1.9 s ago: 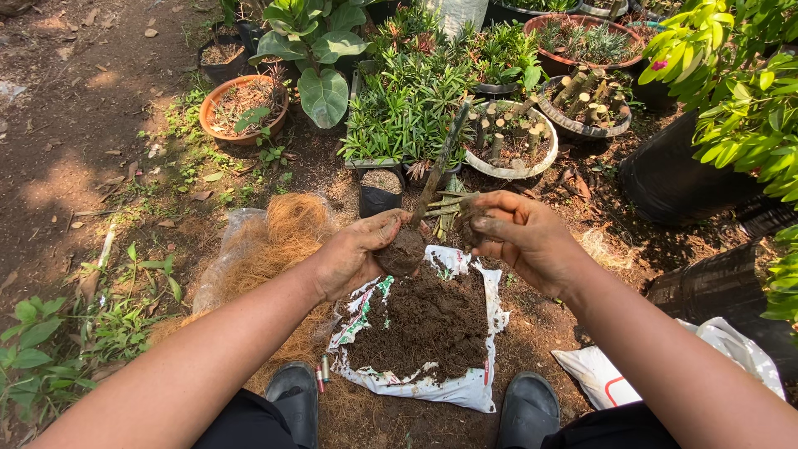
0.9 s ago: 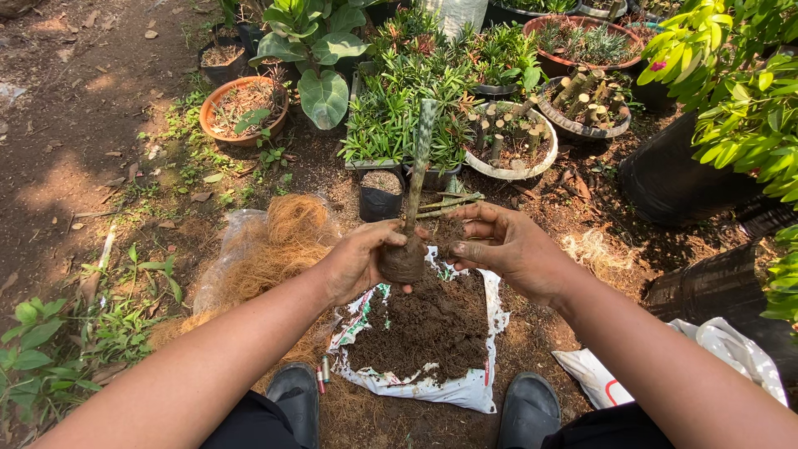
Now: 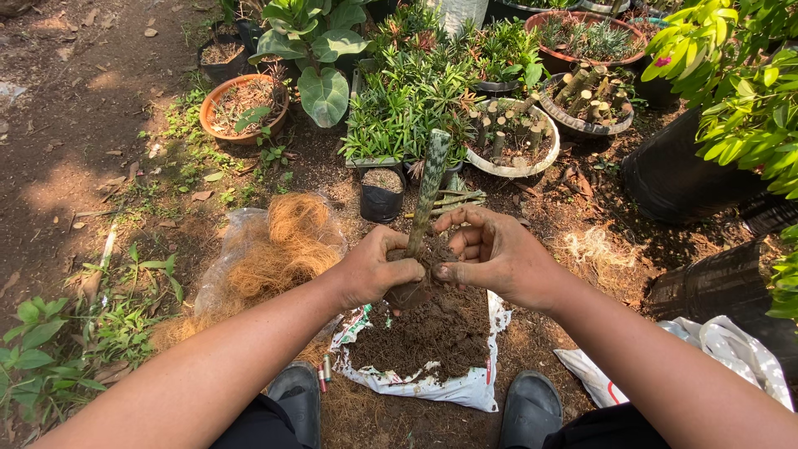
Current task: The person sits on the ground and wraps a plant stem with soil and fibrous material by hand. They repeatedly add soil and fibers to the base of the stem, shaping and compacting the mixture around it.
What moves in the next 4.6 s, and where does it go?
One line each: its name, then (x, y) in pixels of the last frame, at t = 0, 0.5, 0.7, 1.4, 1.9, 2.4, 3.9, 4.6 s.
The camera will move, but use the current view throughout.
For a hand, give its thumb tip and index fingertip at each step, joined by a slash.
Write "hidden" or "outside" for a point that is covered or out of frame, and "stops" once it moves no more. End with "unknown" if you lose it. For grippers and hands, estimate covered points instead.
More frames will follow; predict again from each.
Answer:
stem cutting with soil ball: (416, 239) (421, 248) (417, 248) (390, 231) (400, 229) (422, 230) (410, 227) (421, 232)
clump of wet soil: (438, 254) (451, 265) (469, 263) (518, 200) hidden hidden hidden hidden
left hand: (423, 270)/(426, 275) (425, 282)/(426, 266) (428, 288)/(436, 283) (413, 248)/(417, 261) (420, 236)/(426, 252) (445, 273)/(437, 228) (442, 275)/(433, 236) (441, 296)/(461, 250)
right hand: (442, 276)/(437, 232) (457, 258)/(438, 248) (485, 248)/(454, 250) (539, 188)/(525, 183) (453, 255)/(435, 228) (442, 224)/(410, 234) (422, 247)/(404, 255) (427, 255)/(414, 269)

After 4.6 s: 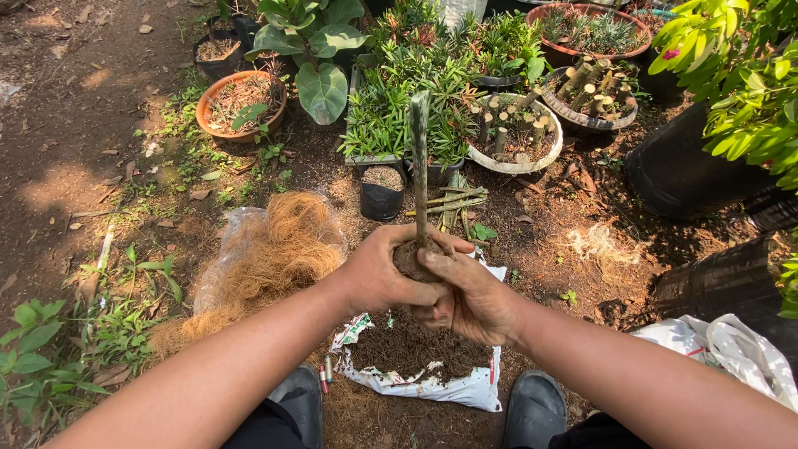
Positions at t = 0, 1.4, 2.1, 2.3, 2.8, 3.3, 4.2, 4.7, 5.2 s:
stem cutting with soil ball: (421, 231) (418, 225) (428, 226) (430, 228) (455, 235) (439, 225) (426, 222) (445, 243) (432, 226)
left hand: (442, 296)/(462, 249) (451, 285)/(457, 255) (456, 291)/(468, 241) (460, 286)/(460, 244) (458, 303)/(471, 238) (456, 279)/(455, 243) (455, 273)/(450, 233) (460, 308)/(474, 260) (457, 276)/(456, 236)
right hand: (428, 254)/(415, 268) (433, 239)/(426, 267) (453, 241)/(423, 262) (420, 247)/(412, 256) (445, 249)/(420, 266) (426, 250)/(423, 271) (436, 241)/(422, 246) (436, 276)/(419, 274) (431, 252)/(418, 239)

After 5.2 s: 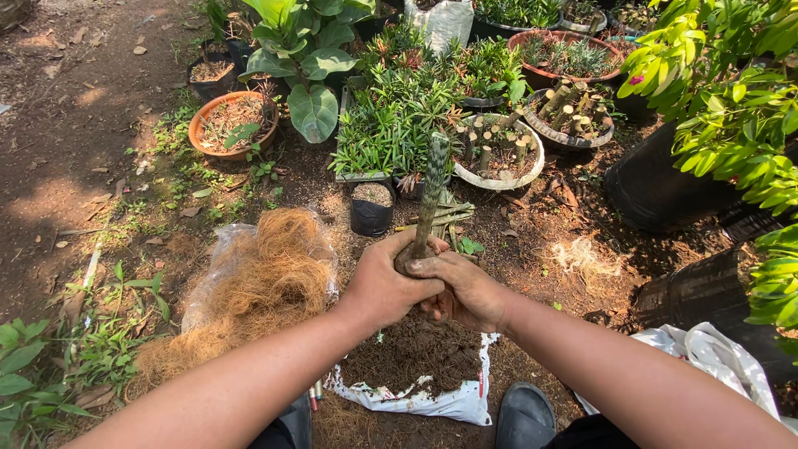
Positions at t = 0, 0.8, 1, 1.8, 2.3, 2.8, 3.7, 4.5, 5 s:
stem cutting with soil ball: (420, 239) (426, 248) (425, 243) (436, 247) (427, 247) (430, 242) (432, 256) (430, 252) (427, 276)
left hand: (444, 287)/(443, 249) (455, 302)/(464, 244) (451, 301)/(455, 250) (429, 289)/(428, 254) (413, 242)/(417, 250) (408, 238)/(415, 239) (428, 308)/(422, 295) (423, 297)/(409, 263) (415, 325)/(431, 306)
right hand: (420, 265)/(407, 253) (413, 269)/(407, 273) (430, 256)/(404, 284) (445, 232)/(441, 231) (445, 228)/(438, 225) (461, 218)/(449, 213) (436, 250)/(434, 249) (440, 233)/(437, 238) (434, 258)/(427, 258)

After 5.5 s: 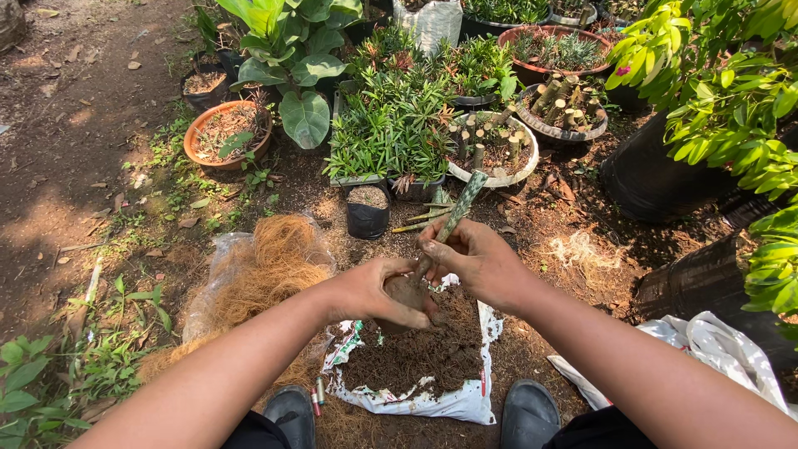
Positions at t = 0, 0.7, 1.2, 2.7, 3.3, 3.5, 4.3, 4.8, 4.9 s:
stem cutting with soil ball: (424, 263) (424, 263) (416, 265) (417, 268) (399, 273) (395, 277) (392, 268) (383, 224) (383, 219)
clump of wet soil: hidden hidden hidden hidden hidden hidden (449, 318) (435, 250) (426, 242)
left hand: (422, 324)/(430, 286) (419, 320)/(419, 283) (411, 308)/(404, 306) (422, 315)/(416, 302) (397, 336)/(386, 280) (391, 334)/(386, 277) (390, 318)/(382, 267) (402, 274)/(377, 226) (402, 270)/(372, 224)
right hand: (425, 245)/(421, 246) (420, 247)/(418, 253) (414, 254)/(416, 260) (424, 254)/(418, 255) (460, 287)/(469, 286) (460, 315)/(458, 306) (453, 328)/(450, 314) (447, 253)/(439, 242) (437, 242)/(427, 229)

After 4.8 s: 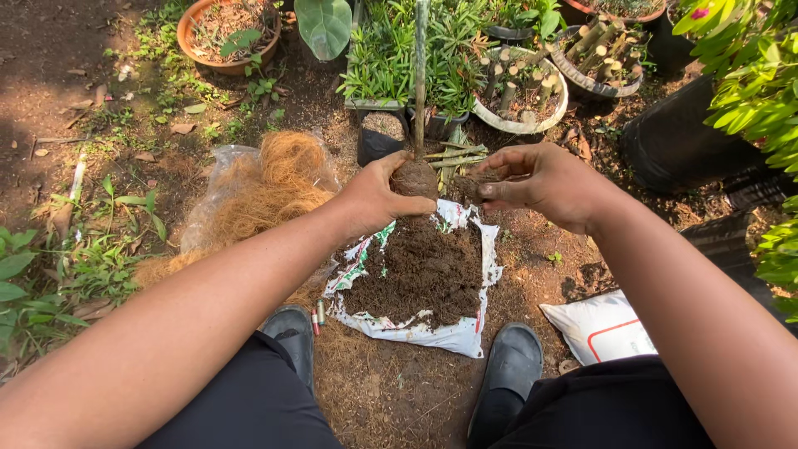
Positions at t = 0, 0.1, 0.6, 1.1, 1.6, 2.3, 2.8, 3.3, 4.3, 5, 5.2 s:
stem cutting with soil ball: (419, 150) (420, 144) (448, 171) (445, 172) (446, 171) (422, 155) (430, 153) (418, 158) (413, 148) (449, 184) (455, 192)
clump of wet soil: (475, 187) (470, 175) (463, 182) (459, 195) (467, 195) (480, 173) (489, 167) (478, 172) (478, 171) (474, 203) (474, 207)
left hand: (435, 208)/(409, 152) (435, 204)/(404, 148) (443, 180)/(452, 178) (441, 198)/(451, 181) (446, 198)/(458, 179) (435, 164)/(446, 156) (422, 167)/(447, 159) (432, 180)/(442, 159) (415, 189)/(421, 153) (449, 215)/(446, 188) (451, 225)/(458, 199)
right hand: (490, 192)/(480, 178) (485, 177)/(473, 161) (463, 194)/(469, 177) (463, 189)/(457, 178) (474, 182)/(465, 172) (500, 161)/(493, 150) (509, 157)/(503, 146) (492, 168)/(491, 152) (488, 172)/(487, 134) (471, 225)/(484, 127) (470, 234)/(473, 133)

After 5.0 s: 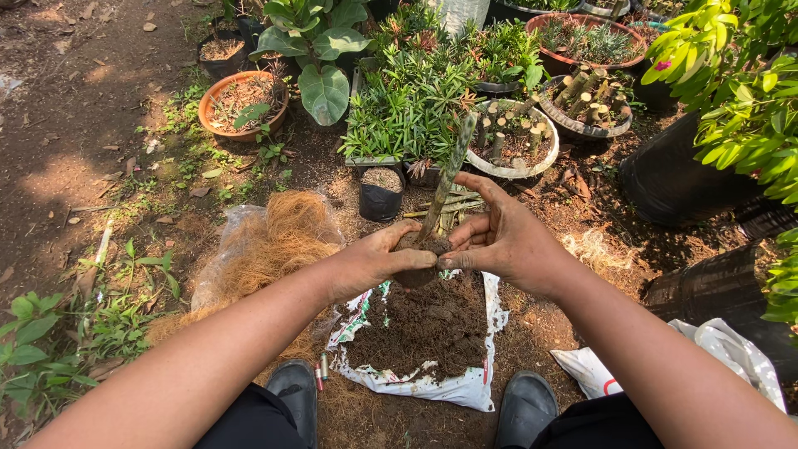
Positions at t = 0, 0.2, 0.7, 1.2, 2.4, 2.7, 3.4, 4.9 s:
stem cutting with soil ball: (428, 229) (433, 236) (423, 225) (409, 215) (413, 214) (413, 215) (413, 229) (434, 228)
clump of wet soil: (449, 244) (449, 248) (454, 237) (479, 212) (506, 190) (516, 186) (490, 193) (450, 236)
left hand: (429, 257)/(428, 233) (432, 266)/(439, 242) (427, 247)/(444, 227) (418, 222)/(437, 224) (428, 238)/(440, 225) (418, 234)/(415, 208) (424, 252)/(435, 241) (430, 247)/(433, 242)
right hand: (447, 264)/(453, 179) (446, 272)/(443, 184) (445, 247)/(443, 195) (490, 204)/(470, 169) (523, 173)/(511, 167) (530, 177)/(520, 164) (496, 199)/(500, 163) (447, 251)/(451, 197)

